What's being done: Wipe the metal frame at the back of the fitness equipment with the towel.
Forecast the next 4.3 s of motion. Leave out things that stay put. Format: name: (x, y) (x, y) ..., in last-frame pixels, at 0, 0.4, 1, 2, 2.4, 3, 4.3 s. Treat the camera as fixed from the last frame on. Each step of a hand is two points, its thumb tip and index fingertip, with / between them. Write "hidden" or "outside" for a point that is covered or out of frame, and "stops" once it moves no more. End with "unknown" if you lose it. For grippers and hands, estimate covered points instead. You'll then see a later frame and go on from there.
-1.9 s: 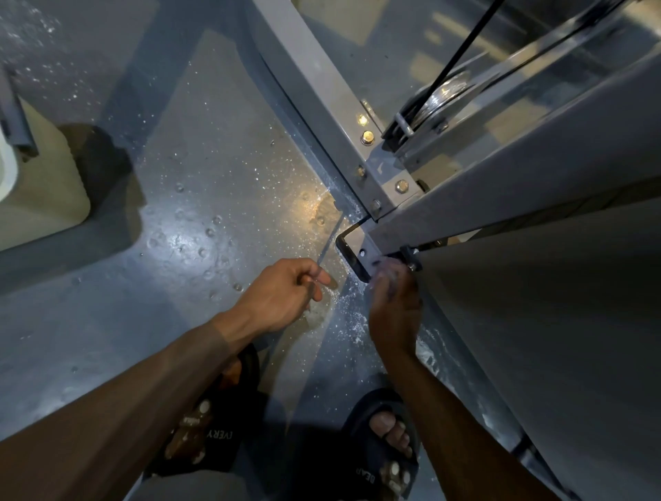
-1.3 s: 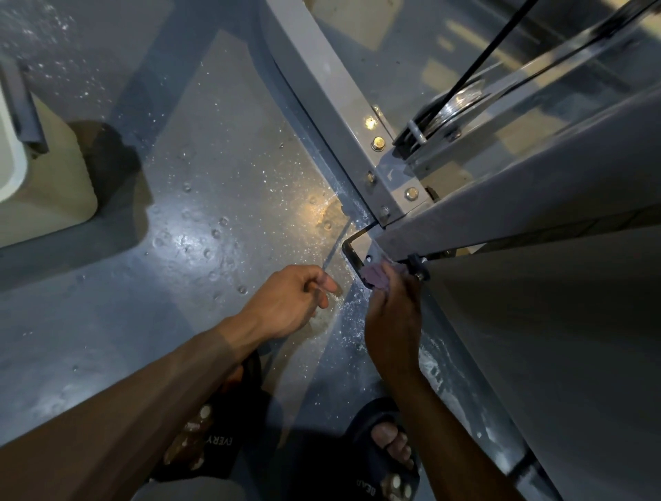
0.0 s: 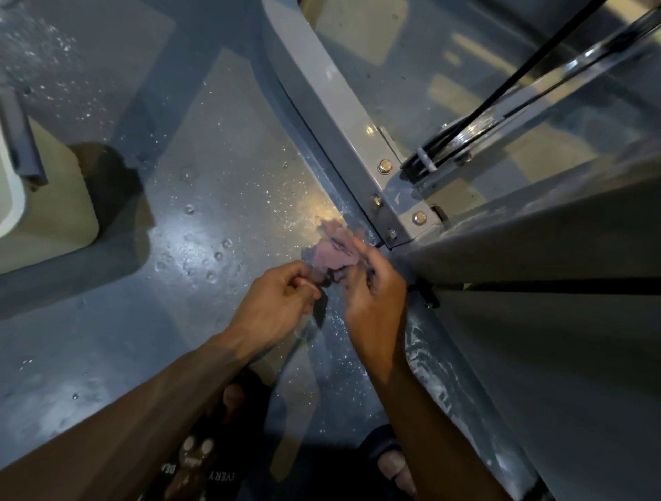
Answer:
small purple towel: (335, 253) (357, 287) (340, 324) (321, 329) (340, 330) (331, 331) (331, 345)
left hand: (306, 289)/(325, 284) (334, 287)/(342, 270) (317, 310)/(321, 303) (306, 292)/(308, 284) (321, 329)/(323, 326) (304, 318)/(312, 303) (326, 323)/(316, 309)
right hand: (356, 264)/(342, 239) (367, 286)/(344, 289) (380, 308)/(371, 323) (353, 339)/(357, 296) (339, 348)/(346, 312) (356, 333)/(346, 320) (351, 326)/(340, 315)

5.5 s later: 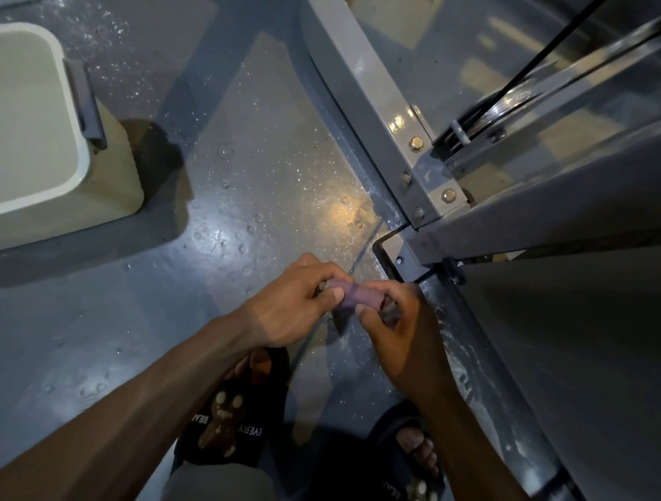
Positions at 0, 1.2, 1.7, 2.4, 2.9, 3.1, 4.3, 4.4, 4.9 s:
small purple towel: (356, 295) (399, 216) (405, 236) (406, 231) (394, 204) (408, 228) (398, 271) (411, 288) (416, 278)
left hand: (338, 290)/(355, 291) (409, 228)/(395, 221) (400, 233)/(395, 225) (405, 235)/(409, 226) (398, 210)/(399, 202) (408, 221)/(402, 221) (396, 269)/(402, 269) (401, 292)/(413, 287) (405, 271)/(398, 285)
right hand: (357, 304)/(361, 293) (378, 303)/(372, 299) (376, 309)/(369, 306) (369, 317)/(361, 309) (369, 320)/(360, 314) (366, 315)/(359, 311) (380, 347)/(374, 343) (381, 343)/(375, 344) (390, 351)/(381, 342)

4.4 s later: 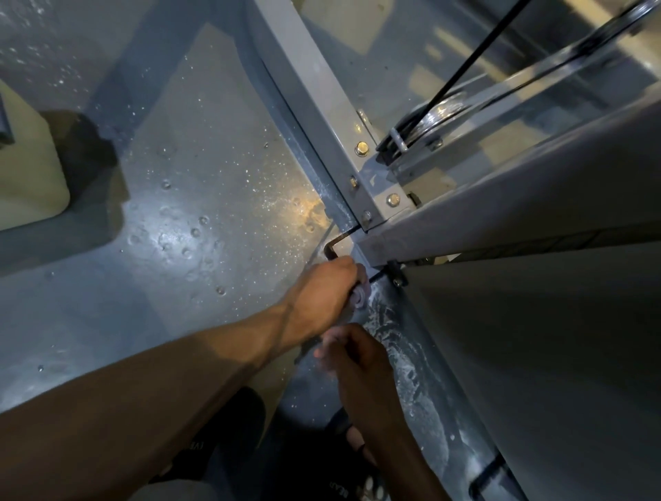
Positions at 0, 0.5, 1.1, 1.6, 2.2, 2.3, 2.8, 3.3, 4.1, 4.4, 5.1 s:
small purple towel: (359, 289) (363, 279) (362, 262) (358, 255) (353, 242) (347, 234) (358, 231) (379, 219) (355, 247) (367, 249) (395, 259)
left hand: (350, 294)/(361, 288) (353, 273)/(345, 287) (366, 246)/(355, 261) (362, 261)/(364, 255) (353, 242)/(347, 243) (353, 241)/(351, 235) (376, 230)/(377, 225) (394, 220)/(400, 205) (360, 250)/(363, 252) (377, 245)/(372, 251) (408, 250)/(394, 251)
right hand: (327, 346)/(321, 347) (337, 353)/(327, 345) (339, 347)/(332, 345) (339, 352)/(331, 343) (339, 347)/(331, 340) (344, 342)/(336, 335) (350, 315)/(342, 309) (345, 302)/(338, 315) (336, 311)/(329, 311) (349, 313)/(342, 316) (373, 344)/(363, 339)

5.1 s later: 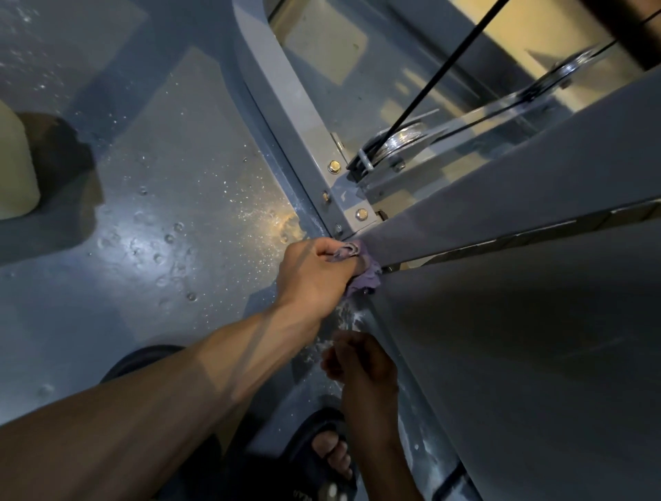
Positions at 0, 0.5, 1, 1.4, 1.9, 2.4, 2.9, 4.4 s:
small purple towel: (360, 267) (379, 255) (362, 238) (366, 244) (417, 224) (418, 243) (412, 240) (419, 242)
left hand: (372, 258)/(360, 259) (381, 254)/(372, 251) (381, 235)/(372, 227) (386, 240)/(375, 228) (424, 228)/(411, 209) (435, 241)/(415, 226) (430, 227)/(418, 223) (445, 229)/(421, 231)
right hand: (340, 348)/(331, 343) (357, 344)/(349, 337) (362, 343)/(355, 333) (369, 336)/(361, 326) (400, 318)/(402, 287) (410, 326)/(420, 288) (417, 340)/(435, 294) (397, 327)/(414, 287)

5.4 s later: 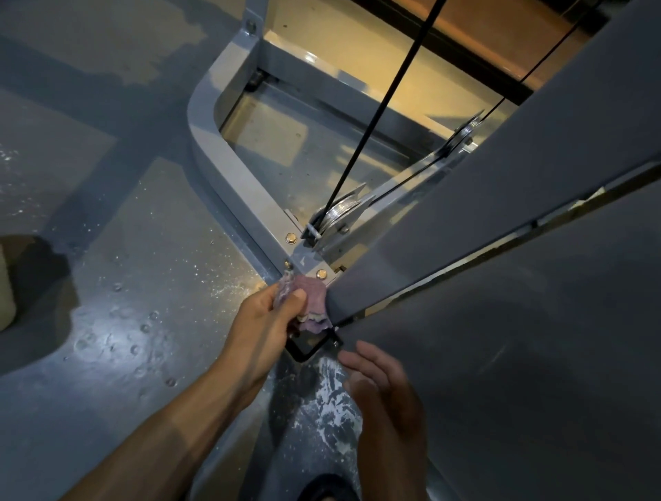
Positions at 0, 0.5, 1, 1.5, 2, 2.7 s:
small purple towel: (308, 302) (277, 277) (290, 261) (317, 266) (318, 268) (333, 258)
left hand: (300, 294)/(315, 293) (290, 285)/(292, 267) (300, 277)/(293, 243) (331, 259)/(319, 255) (322, 262)/(319, 260) (337, 260)/(330, 268)
right hand: (348, 382)/(355, 347) (306, 347)/(312, 329) (292, 330)/(288, 318) (288, 336)/(281, 326) (294, 356)/(284, 345) (301, 338)/(301, 326)

